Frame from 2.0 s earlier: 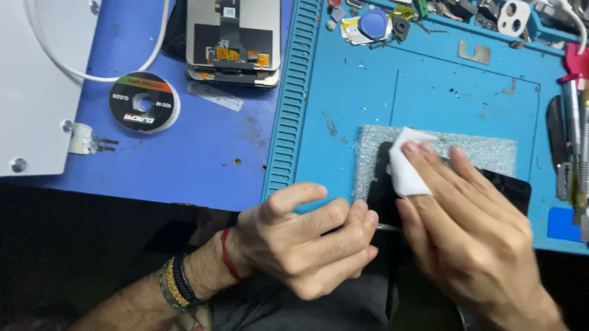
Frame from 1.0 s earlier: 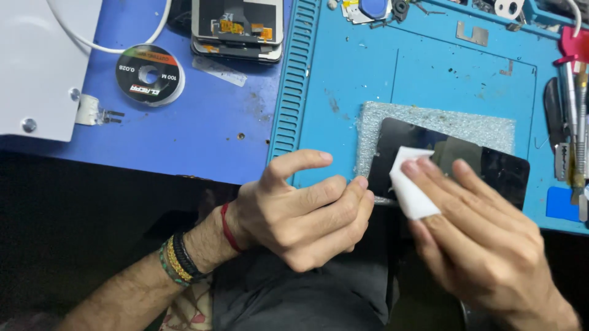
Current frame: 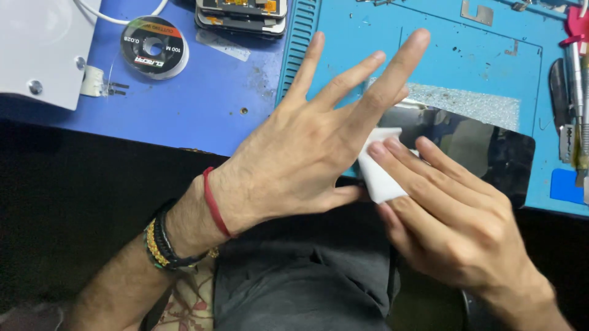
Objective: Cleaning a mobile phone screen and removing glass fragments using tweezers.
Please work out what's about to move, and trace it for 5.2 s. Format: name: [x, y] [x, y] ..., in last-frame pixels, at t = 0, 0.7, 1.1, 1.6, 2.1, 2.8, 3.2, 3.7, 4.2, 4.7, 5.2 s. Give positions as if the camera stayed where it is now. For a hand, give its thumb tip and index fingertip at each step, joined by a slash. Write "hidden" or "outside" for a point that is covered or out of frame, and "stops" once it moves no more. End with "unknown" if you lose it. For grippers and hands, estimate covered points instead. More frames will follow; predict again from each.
folded white cleaning wipe: [380, 165] [389, 147] [390, 169] [384, 172] [381, 180] [419, 183] [397, 173] [457, 156] [446, 154] [402, 166] [396, 152]
black phone screen: [454, 154] [447, 154] [443, 153] [447, 156] [446, 159] [447, 150] [452, 150] [464, 150] [466, 143] [464, 143] [462, 139]
left hand: [375, 198]/[417, 78] [400, 172]/[401, 75] [385, 168]/[382, 38] [405, 168]/[399, 59] [403, 166]/[399, 56] [389, 198]/[393, 58] [396, 176]/[395, 58] [404, 205]/[408, 51] [391, 199]/[408, 49] [388, 203]/[401, 48] [389, 194]/[399, 28]
right hand: [393, 199]/[386, 176] [385, 187]/[379, 164] [389, 200]/[382, 176] [376, 198]/[373, 178] [375, 206]/[372, 180] [423, 212]/[410, 177] [398, 207]/[391, 181] [446, 189]/[436, 166] [448, 185]/[440, 148] [418, 193]/[412, 162] [413, 182]/[405, 146]

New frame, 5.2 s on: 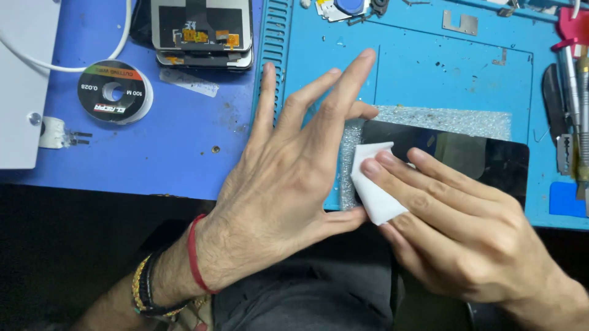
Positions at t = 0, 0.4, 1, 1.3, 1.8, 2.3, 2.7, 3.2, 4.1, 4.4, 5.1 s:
folded white cleaning wipe: [375, 183] [398, 138] [388, 139] [384, 140] [379, 142] [437, 139] [417, 195] [402, 193] [480, 169] [485, 148] [437, 190]
black phone screen: [442, 172] [444, 169] [446, 174] [443, 176] [447, 173] [459, 168] [472, 171] [478, 169] [481, 175] [476, 170] [482, 173]
left hand: [374, 222]/[361, 64] [377, 227]/[358, 64] [379, 227]/[351, 54] [376, 222]/[353, 58] [376, 221]/[356, 64] [389, 224]/[373, 71] [392, 216]/[377, 75] [393, 216]/[379, 74] [398, 214]/[383, 75] stops
right hand: [395, 215]/[384, 177] [387, 196]/[387, 168] [391, 183]/[385, 156] [383, 193]/[378, 163] [373, 191]/[370, 169] [420, 206]/[420, 178] [425, 219]/[425, 192] [418, 227]/[414, 188] [474, 208]/[470, 169] [477, 183]/[482, 145] [454, 229]/[448, 187]

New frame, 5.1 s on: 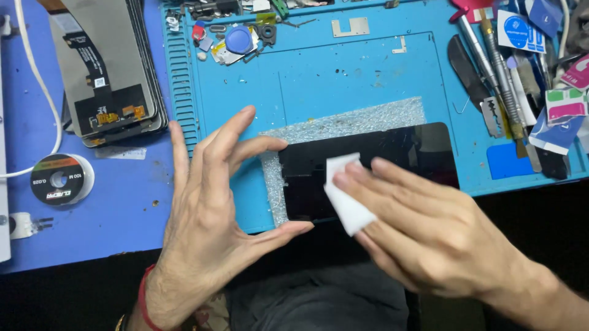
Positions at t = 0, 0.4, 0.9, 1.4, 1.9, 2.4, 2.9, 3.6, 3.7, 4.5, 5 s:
folded white cleaning wipe: [348, 194] [391, 166] [333, 159] [294, 173] [356, 159] [378, 161] [400, 170] [373, 196] [328, 210] [420, 149] [384, 171]
black phone screen: [369, 173] [365, 176] [361, 177] [360, 179] [358, 182] [357, 180] [360, 179] [370, 180] [372, 178] stops
left hand: [316, 227]/[244, 113] [315, 228]/[243, 115] [315, 231]/[244, 121] [310, 232]/[237, 119] [316, 233]/[233, 121] [317, 232]/[234, 120] [318, 230]/[238, 121] [318, 227]/[244, 122] stops
right hand: [371, 228]/[356, 190] [387, 199]/[382, 178] [343, 196]/[338, 165] [308, 209]/[313, 189] [366, 198]/[353, 157] [384, 198]/[371, 161] [404, 213]/[392, 181] [380, 235]/[372, 205] [350, 245]/[337, 210] [409, 184]/[406, 164] [394, 202]/[387, 171]

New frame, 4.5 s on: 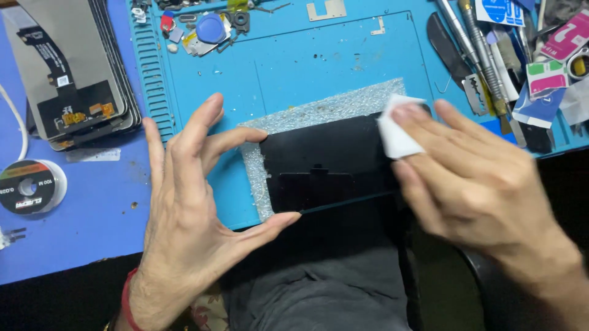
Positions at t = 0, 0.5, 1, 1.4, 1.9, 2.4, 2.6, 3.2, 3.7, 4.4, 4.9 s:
folded white cleaning wipe: [400, 127] [366, 153] [361, 147] [401, 172] [384, 158] [391, 165] [407, 164] [410, 102] [422, 128] [412, 109] [415, 103]
black phone screen: [351, 159] [352, 155] [350, 155] [355, 154] [359, 157] [345, 157] [348, 155] [362, 149] [351, 148] stops
left hand: [302, 213]/[217, 105] [301, 214]/[215, 107] [304, 215]/[221, 108] [302, 217]/[225, 107] [301, 218]/[230, 109] [294, 216]/[239, 115] [300, 224]/[265, 119] [378, 183]/[356, 108] [377, 183]/[345, 108] stops
right hand: [392, 164]/[388, 144] [378, 183]/[369, 152] [377, 182]/[368, 148] [410, 199]/[402, 169] [399, 188]/[391, 155] [397, 200]/[387, 166] [409, 199]/[401, 167] [404, 148]/[402, 119] [413, 158]/[410, 133] [414, 146]/[409, 129] [416, 139]/[412, 121]

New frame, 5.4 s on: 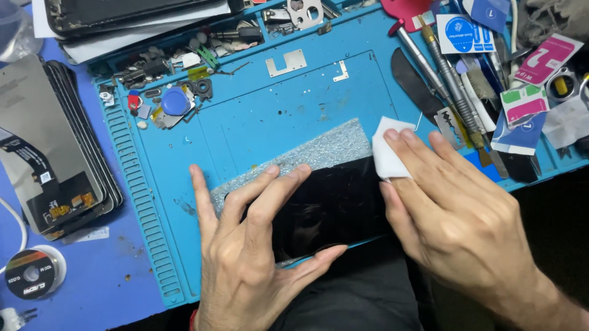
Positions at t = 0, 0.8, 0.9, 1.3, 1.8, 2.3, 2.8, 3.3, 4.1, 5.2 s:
folded white cleaning wipe: [392, 148] [399, 153] [410, 171] [399, 156] [400, 152] [404, 159] [378, 167] [397, 197] [408, 207] [397, 228]
black phone screen: [313, 211] [318, 210] [318, 210] [319, 209] [318, 209] [321, 208] [318, 211] [323, 214] [319, 218] [318, 223]
left hand: [348, 238]/[295, 175] [348, 241]/[285, 174] [349, 241]/[284, 175] [349, 241]/[285, 173] [350, 243]/[285, 174] [349, 245]/[283, 175] [348, 247]/[284, 174] [347, 259]/[290, 173] [344, 268]/[287, 171] [330, 265]/[276, 170]
right hand: [387, 185]/[385, 162] [395, 191]/[394, 165] [403, 197]/[401, 175] [400, 188]/[398, 174] [399, 190]/[396, 170] [401, 203]/[400, 184] [377, 214]/[373, 187] [385, 242]/[380, 211] [387, 245]/[391, 221] [399, 259]/[400, 236]

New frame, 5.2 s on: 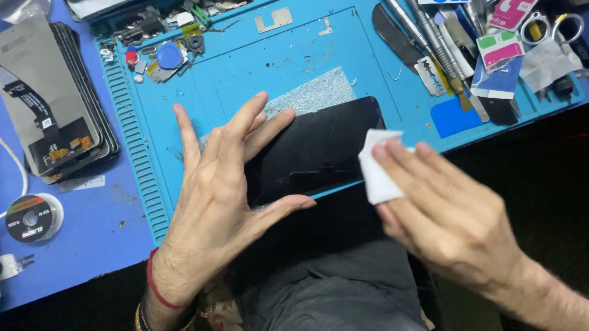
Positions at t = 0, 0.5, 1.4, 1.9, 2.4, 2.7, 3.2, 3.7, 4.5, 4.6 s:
folded white cleaning wipe: [380, 166] [387, 167] [308, 175] [288, 186] [340, 110] [269, 195] [275, 155] [271, 132] [252, 163] [229, 159]
black phone screen: [302, 155] [302, 155] [301, 156] [296, 156] [281, 154] [278, 154] [273, 161] [265, 161] [255, 165] [254, 165]
left hand: [316, 202]/[260, 99] [318, 204]/[258, 102] [320, 221]/[261, 104] [315, 208]/[256, 105] [278, 217]/[179, 112] [265, 201]/[156, 128] [262, 215]/[161, 130] [263, 224]/[152, 122] [269, 230]/[154, 123] [267, 232]/[148, 125]
right hand: [383, 196]/[384, 175] [379, 199]/[379, 177] [328, 194]/[326, 172] [310, 208]/[302, 181] [344, 145]/[332, 119] [294, 214]/[280, 186] [283, 198]/[283, 179] [279, 189]/[274, 171] [259, 195]/[249, 177] [244, 206]/[239, 186]

